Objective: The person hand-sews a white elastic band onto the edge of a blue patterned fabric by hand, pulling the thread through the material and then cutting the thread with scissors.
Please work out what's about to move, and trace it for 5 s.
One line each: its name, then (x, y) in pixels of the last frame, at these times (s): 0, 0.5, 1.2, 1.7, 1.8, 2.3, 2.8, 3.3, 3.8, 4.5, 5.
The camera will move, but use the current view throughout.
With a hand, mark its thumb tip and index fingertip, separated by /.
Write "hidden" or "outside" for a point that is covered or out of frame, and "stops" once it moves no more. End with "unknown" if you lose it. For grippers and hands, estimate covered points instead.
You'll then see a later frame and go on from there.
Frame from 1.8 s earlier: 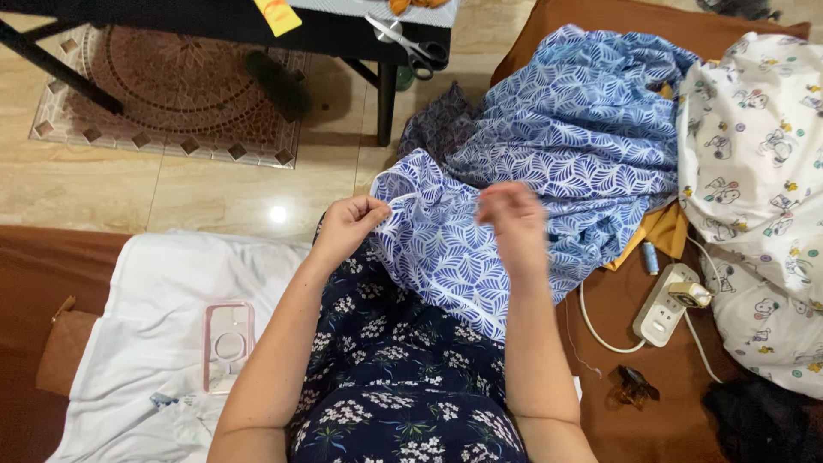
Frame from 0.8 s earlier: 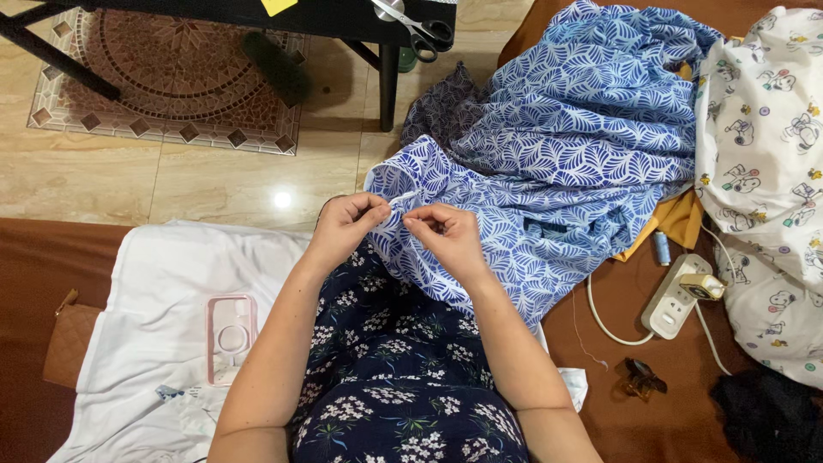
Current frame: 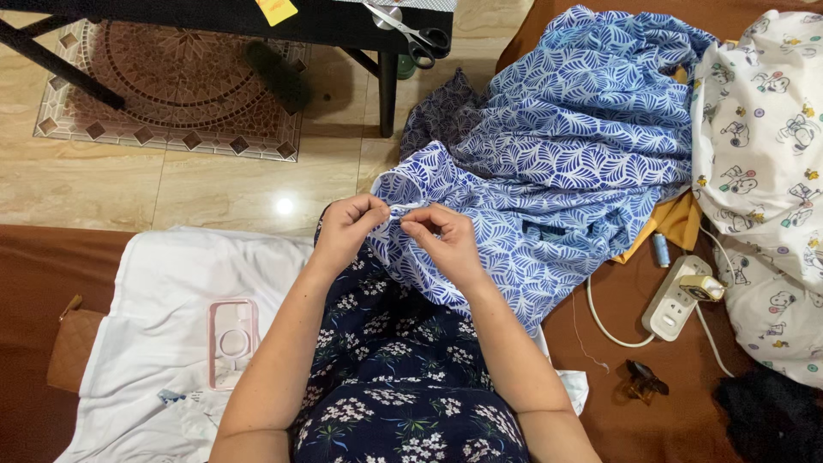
blue leaf-patterned garment: (545, 163) (546, 165) (548, 169) (545, 170) (546, 171) (545, 174) (536, 170) (584, 180) (588, 218) (588, 218) (566, 168)
sewing needle with thread: (399, 217) (408, 217) (411, 229) (413, 238) (412, 233) (420, 210) hidden hidden hidden hidden hidden
left hand: (385, 211)/(387, 218) (397, 219)/(399, 219) (395, 218)/(397, 224) (388, 209)/(393, 214) (389, 212)/(394, 215) (397, 213)/(398, 217) (390, 205)/(391, 210) (425, 239)/(426, 237) (545, 289)/(541, 288) (539, 249)/(539, 250) (374, 176)/(380, 178)
right hand: (405, 227)/(405, 224) (409, 220)/(421, 201) (519, 161)/(513, 164) (422, 234)/(435, 204) (421, 229)/(435, 201) (433, 211)/(426, 207) (554, 165)/(554, 165) (557, 92)/(553, 87) (574, 156)/(580, 143) (564, 242)/(570, 220) (454, 107)/(448, 106)

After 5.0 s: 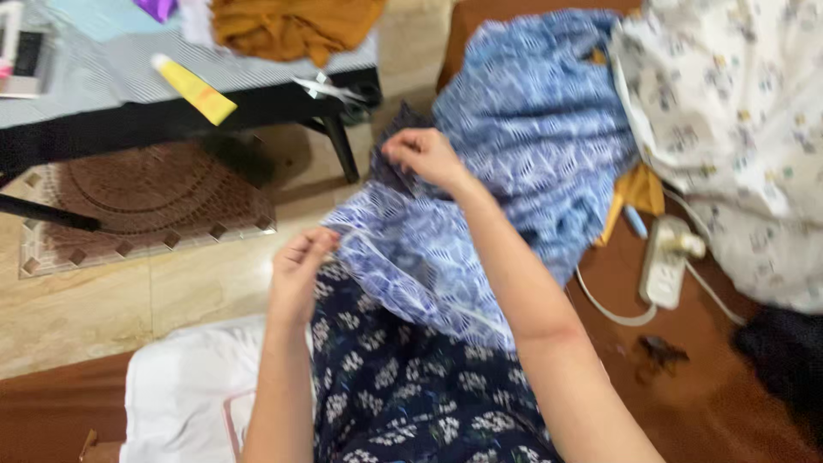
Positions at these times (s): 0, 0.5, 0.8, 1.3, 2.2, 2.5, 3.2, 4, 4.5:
blue leaf-patterned garment: (508, 186) (466, 165) (475, 184) (515, 215) (536, 233) (513, 216) (513, 216) (513, 216) (495, 201)
black-handled scissors: (337, 94) (343, 104) (357, 117) (395, 271) (402, 293) (587, 251) (651, 319) stops
left hand: (326, 239)/(333, 239) (302, 225)/(313, 224) (283, 229)/(295, 227) (319, 266)/(328, 262) (352, 279)/(359, 276) (480, 251)/(485, 253) (555, 269)/(553, 275) (548, 272)/(542, 271) (479, 240)/(488, 222)
right hand: (391, 151)/(387, 151) (361, 120)/(367, 106) (379, 138)/(386, 126) (424, 289)/(420, 252) (423, 300)/(421, 269) (568, 267)/(592, 257) (624, 317)/(638, 290) (640, 295)/(633, 284) (706, 303)/(724, 289)

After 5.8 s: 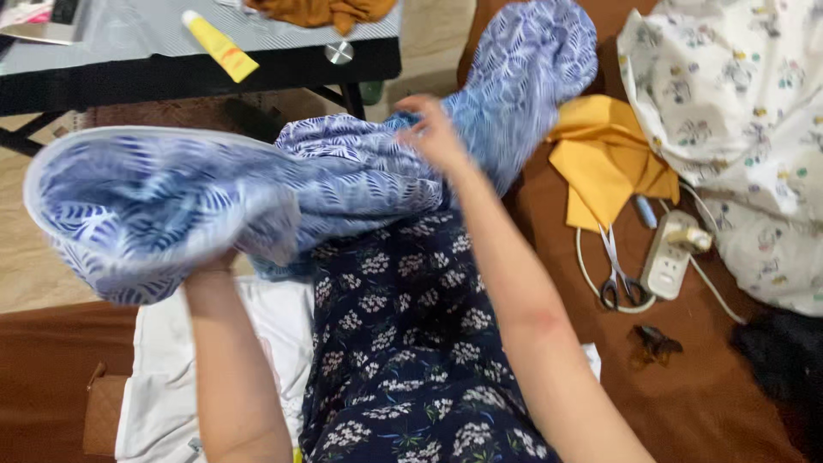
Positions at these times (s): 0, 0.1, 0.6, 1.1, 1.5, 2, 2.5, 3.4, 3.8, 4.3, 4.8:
blue leaf-patterned garment: (328, 174) (336, 184) (341, 204) (350, 166) (379, 160) (295, 202) (251, 214) (332, 267) (327, 265) (334, 264) (317, 274)
left hand: (226, 194)/(218, 170) (215, 198)/(205, 173) (240, 203)/(222, 176) (189, 192)/(157, 180) (292, 200)/(248, 151) (165, 137)/(181, 134) (149, 200)/(63, 181) (420, 333)/(431, 299) (415, 327)/(431, 301) (258, 245)/(276, 228) (196, 239)/(219, 218)
right hand: (397, 141)/(402, 114) (348, 175)/(342, 159) (403, 239)/(382, 227) (439, 100)/(442, 100) (387, 107)/(377, 106) (357, 187)/(349, 163) (312, 143)/(312, 135) (378, 174)/(376, 177) (391, 146)/(384, 151) (390, 146)/(391, 140) (340, 226)/(340, 228)

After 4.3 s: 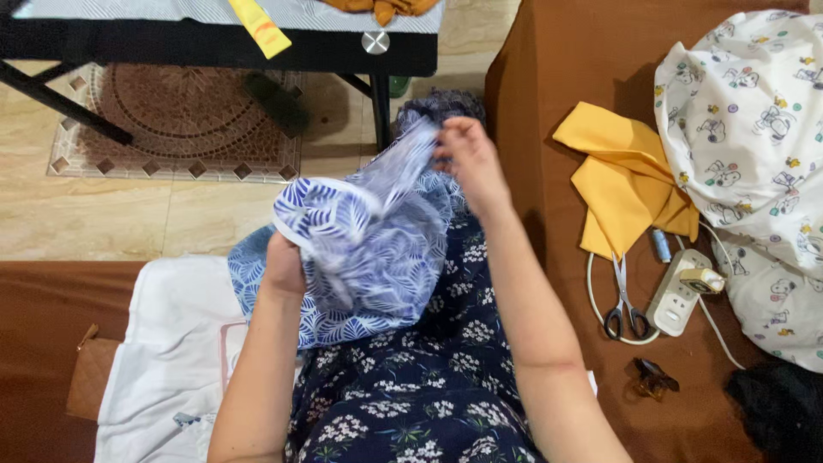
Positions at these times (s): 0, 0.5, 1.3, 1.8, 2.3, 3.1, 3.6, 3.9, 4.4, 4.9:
blue leaf-patterned garment: (366, 244) (350, 251) (400, 241) (418, 231) (407, 234) (404, 223) stops
sewing needle with thread: hidden hidden hidden hidden hidden hidden hidden hidden (431, 188) (413, 213)
left hand: (299, 214)/(319, 200) (244, 198)/(269, 181) (442, 234)/(454, 214) (324, 211)/(338, 214) (389, 250)/(391, 228) (586, 299)/(584, 293) (576, 294)/(575, 290) (561, 269)/(563, 263) (421, 187)/(431, 185) (406, 189)/(411, 193)
right hand: (446, 135)/(446, 129) (388, 205)/(388, 207) (518, 211)/(516, 189) (601, 206)/(594, 200) (502, 248)/(499, 237) (690, 285)/(690, 278) (688, 309)/(693, 308) (604, 242)/(607, 236) (433, 195)/(437, 190) (411, 224)/(415, 220)

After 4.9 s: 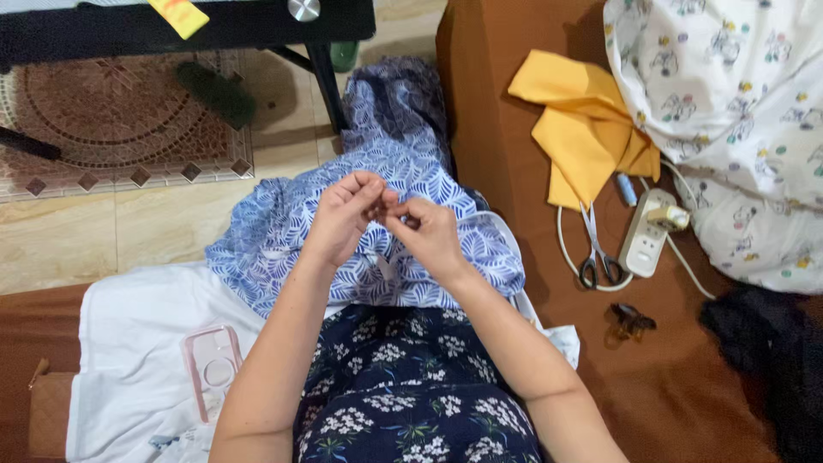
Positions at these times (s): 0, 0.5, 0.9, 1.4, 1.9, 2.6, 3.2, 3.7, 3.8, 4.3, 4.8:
sewing needle with thread: (386, 206) (384, 207) (400, 187) (400, 199) (407, 192) (403, 196) (409, 204) (415, 210) (419, 210) stops
left hand: (375, 182)/(381, 185) (378, 185)/(386, 186) (385, 193)/(390, 194) (396, 207)/(401, 207) (402, 200)/(400, 190) (399, 199)/(398, 200) (403, 205)/(402, 207) (409, 216)/(409, 210) (414, 216)/(412, 209) (406, 224)/(420, 208) (411, 217)/(417, 205)
right hand: (385, 218)/(389, 213) (375, 246)/(374, 242) (423, 186)/(420, 172) (407, 197)/(403, 189) (409, 195)/(415, 191) (410, 198)/(415, 196) (417, 212)/(420, 205) (424, 215)/(428, 213) stops

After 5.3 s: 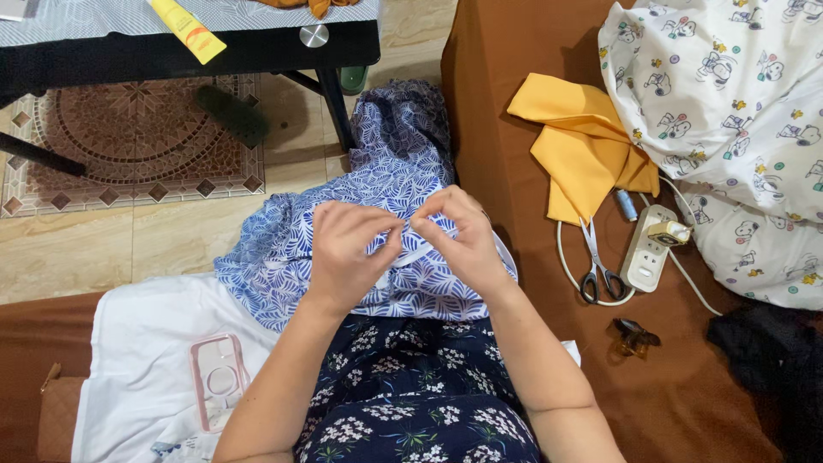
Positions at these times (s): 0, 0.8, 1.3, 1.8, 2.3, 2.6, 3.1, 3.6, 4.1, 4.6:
left hand: (399, 231)/(398, 224) (379, 218)/(381, 213) (392, 231)/(394, 221) (391, 221)/(396, 223) (393, 222)/(376, 197) (403, 237)/(409, 226) (405, 233)/(404, 225) (407, 243)/(409, 228) (406, 245)/(411, 236) (404, 240)/(400, 230)
right hand: (411, 231)/(413, 225) (409, 238)/(410, 242) (413, 234)/(415, 235) (411, 233)/(410, 234) (415, 232)/(413, 216) (423, 213)/(427, 211) (412, 228)/(416, 226) (419, 227)/(424, 225) (419, 222)/(425, 221) (411, 230)/(417, 230)

